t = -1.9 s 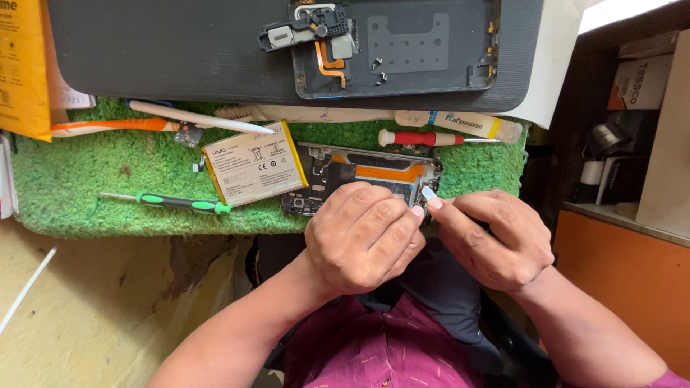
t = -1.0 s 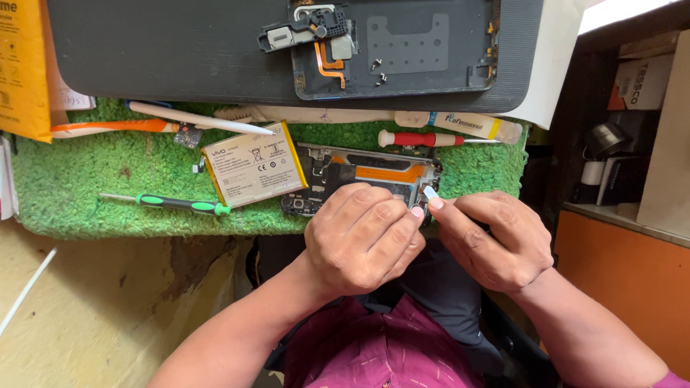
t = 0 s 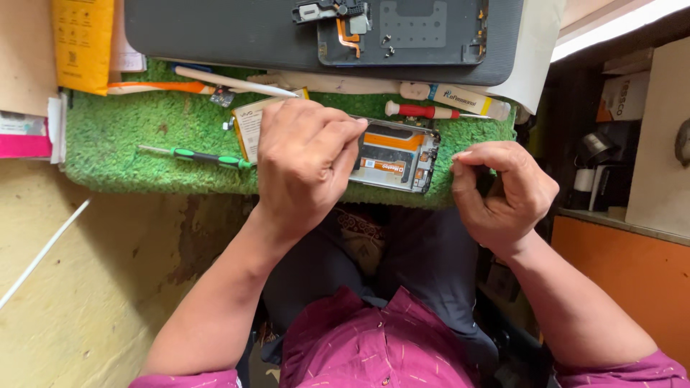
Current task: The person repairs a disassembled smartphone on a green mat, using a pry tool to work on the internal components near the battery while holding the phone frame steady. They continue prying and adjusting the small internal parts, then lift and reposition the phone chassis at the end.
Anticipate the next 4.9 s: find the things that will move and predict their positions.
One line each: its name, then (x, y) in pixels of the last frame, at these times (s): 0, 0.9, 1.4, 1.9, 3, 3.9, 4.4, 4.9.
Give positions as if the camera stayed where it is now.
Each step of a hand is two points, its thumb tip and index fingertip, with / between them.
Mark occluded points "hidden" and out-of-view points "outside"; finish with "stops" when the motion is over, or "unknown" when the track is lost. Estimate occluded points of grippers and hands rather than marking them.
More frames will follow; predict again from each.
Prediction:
opened smartphone chassis: (364, 153) (364, 153) (364, 153) (366, 151) (365, 153) (365, 153) (364, 159) (364, 168)
metal pry blade with blue end: (461, 162) (466, 132) (461, 135) (453, 138) (455, 144) hidden hidden hidden
left hand: (354, 135)/(357, 124) (346, 112)/(350, 93) (418, 192)/(420, 148) (417, 195)/(419, 170) (384, 121)/(380, 112) (388, 130)/(388, 124) (400, 129)/(407, 111) (406, 117)/(405, 113)
right hand: (461, 158)/(470, 155) (468, 132)/(476, 127) (464, 136)/(468, 132) (454, 143)/(455, 134) (440, 143)/(441, 118) (443, 146)/(446, 129) (453, 140)/(456, 128) (451, 141)/(452, 131)

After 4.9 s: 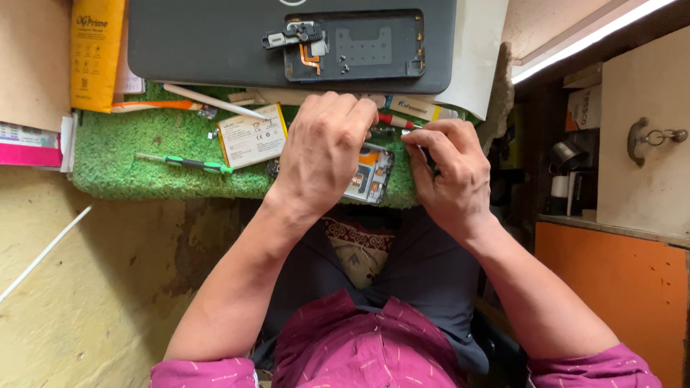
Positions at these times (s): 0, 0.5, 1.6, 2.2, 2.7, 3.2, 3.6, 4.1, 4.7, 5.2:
small green circuit board: (383, 133) (400, 148) (395, 179) (392, 181) (383, 178) (383, 179) (386, 180) (384, 177) (383, 175) (385, 170)
left hand: (366, 124)/(366, 121) (390, 173)/(392, 158) (361, 171)/(378, 160) (363, 170)/(376, 157) (363, 169)/(373, 156) (364, 168)/(372, 156) (365, 168)/(371, 157) (366, 169)/(372, 159) (364, 172)/(373, 160) (368, 189)/(376, 158)
right hand: (412, 145)/(410, 136) (413, 169)/(424, 134) (397, 204)/(410, 150) (394, 207)/(404, 153) (386, 206)/(397, 149) (383, 204)/(387, 171) (386, 205)/(385, 188) (385, 210)/(378, 195) stops

